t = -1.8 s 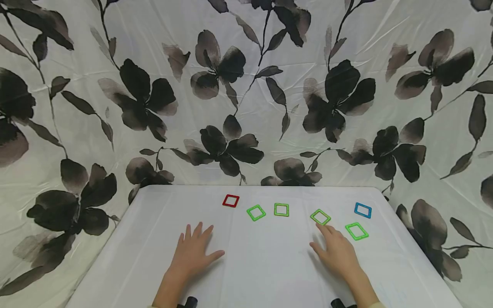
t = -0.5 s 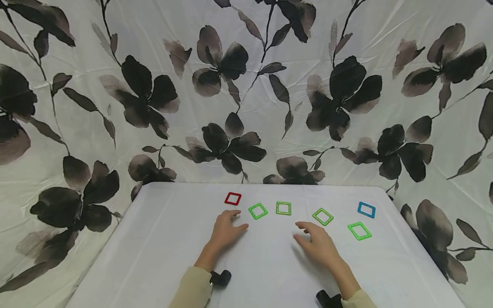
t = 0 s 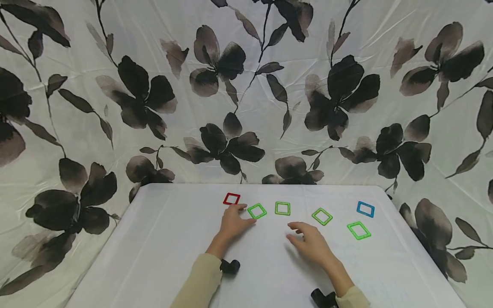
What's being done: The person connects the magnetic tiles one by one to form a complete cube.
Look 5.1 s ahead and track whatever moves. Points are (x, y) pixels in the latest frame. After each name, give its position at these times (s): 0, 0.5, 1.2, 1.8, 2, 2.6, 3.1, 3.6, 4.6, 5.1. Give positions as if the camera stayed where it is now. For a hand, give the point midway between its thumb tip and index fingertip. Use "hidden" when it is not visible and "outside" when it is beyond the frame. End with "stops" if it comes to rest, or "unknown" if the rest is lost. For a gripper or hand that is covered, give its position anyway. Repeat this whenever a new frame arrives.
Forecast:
green square magnetic tile: (257, 210) (257, 211) (257, 215) (257, 232) (259, 237) (264, 246) stops
left hand: (244, 211) (246, 212) (246, 216) (246, 231) (247, 235) (253, 244) (253, 248) (252, 243) stops
right hand: (280, 229) (276, 230) (277, 231) (280, 233) (279, 234) (279, 232) (282, 220) (283, 207) (279, 207) (279, 204)

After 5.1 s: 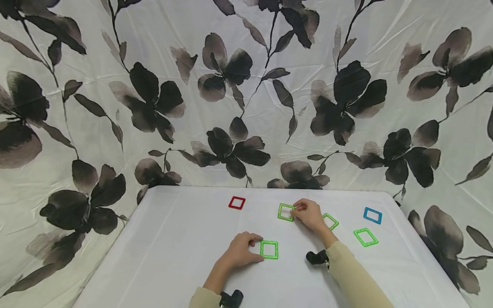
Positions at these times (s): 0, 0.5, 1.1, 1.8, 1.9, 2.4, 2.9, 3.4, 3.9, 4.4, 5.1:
green and red square magnetic tile: (287, 212) (285, 217) (279, 223) (274, 229) (273, 230) (270, 233) (270, 234) (270, 235) (270, 235) (267, 238) (266, 238)
right hand: (284, 208) (282, 212) (277, 218) (272, 226) (272, 226) (269, 228) (269, 230) (268, 230) (268, 231) (265, 231) (264, 232)

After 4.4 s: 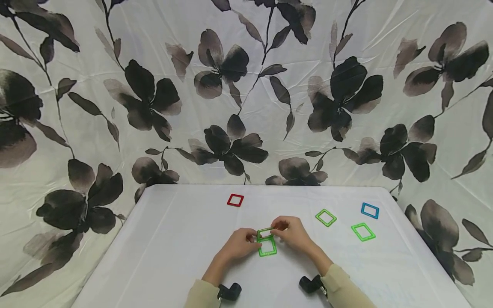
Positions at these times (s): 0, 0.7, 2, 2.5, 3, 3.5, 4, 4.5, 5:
green and red square magnetic tile: (326, 217) (326, 217) (326, 217) (327, 216) (326, 216) (321, 217) (312, 218) (292, 227) (283, 234)
right hand: (263, 228) (262, 229) (314, 214) (322, 218) (323, 218) (319, 215) (307, 216) (289, 226) (280, 232)

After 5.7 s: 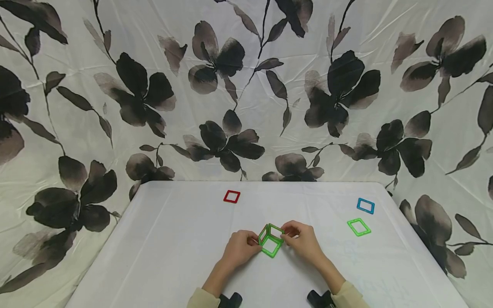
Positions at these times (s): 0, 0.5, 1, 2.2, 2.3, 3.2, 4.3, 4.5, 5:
green and red square magnetic tile: (263, 235) (264, 236) (262, 236) (261, 237) (261, 238) (256, 241) (259, 244) stops
green and red square magnetic tile: (276, 233) (276, 233) (273, 233) (268, 229) (267, 229) (266, 233) stops
left hand: (254, 243) (253, 243) (250, 229) (254, 225) (254, 226) (253, 231) stops
right hand: (273, 232) (273, 231) (272, 230) (266, 221) (266, 221) (263, 229) (265, 237) (265, 237) (260, 234)

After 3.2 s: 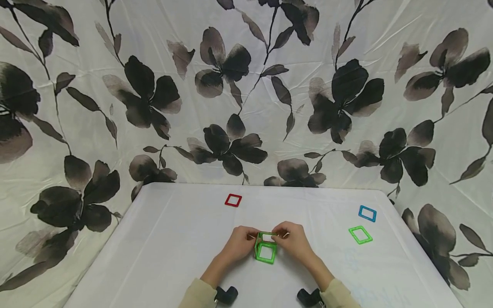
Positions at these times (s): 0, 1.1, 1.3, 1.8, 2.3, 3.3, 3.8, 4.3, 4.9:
right hand: (265, 234) (267, 242) (267, 242) (262, 239) (261, 239) (330, 225) (363, 232) (359, 237) (357, 235)

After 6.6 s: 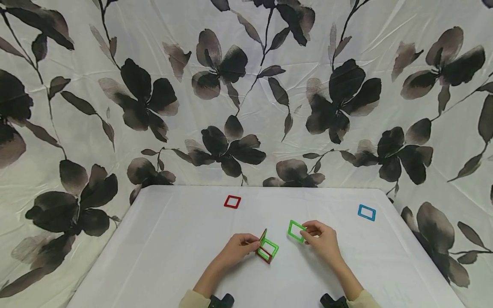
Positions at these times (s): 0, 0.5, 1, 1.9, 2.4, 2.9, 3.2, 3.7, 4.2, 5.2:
green square magnetic tile: (297, 232) (287, 233) (281, 234) (273, 237) (272, 237) (271, 237) (270, 236) (271, 238) (269, 238) (266, 237)
right hand: (293, 228) (283, 230) (277, 231) (270, 234) (268, 234) (269, 234) (269, 235) (269, 234) (267, 233) (264, 230)

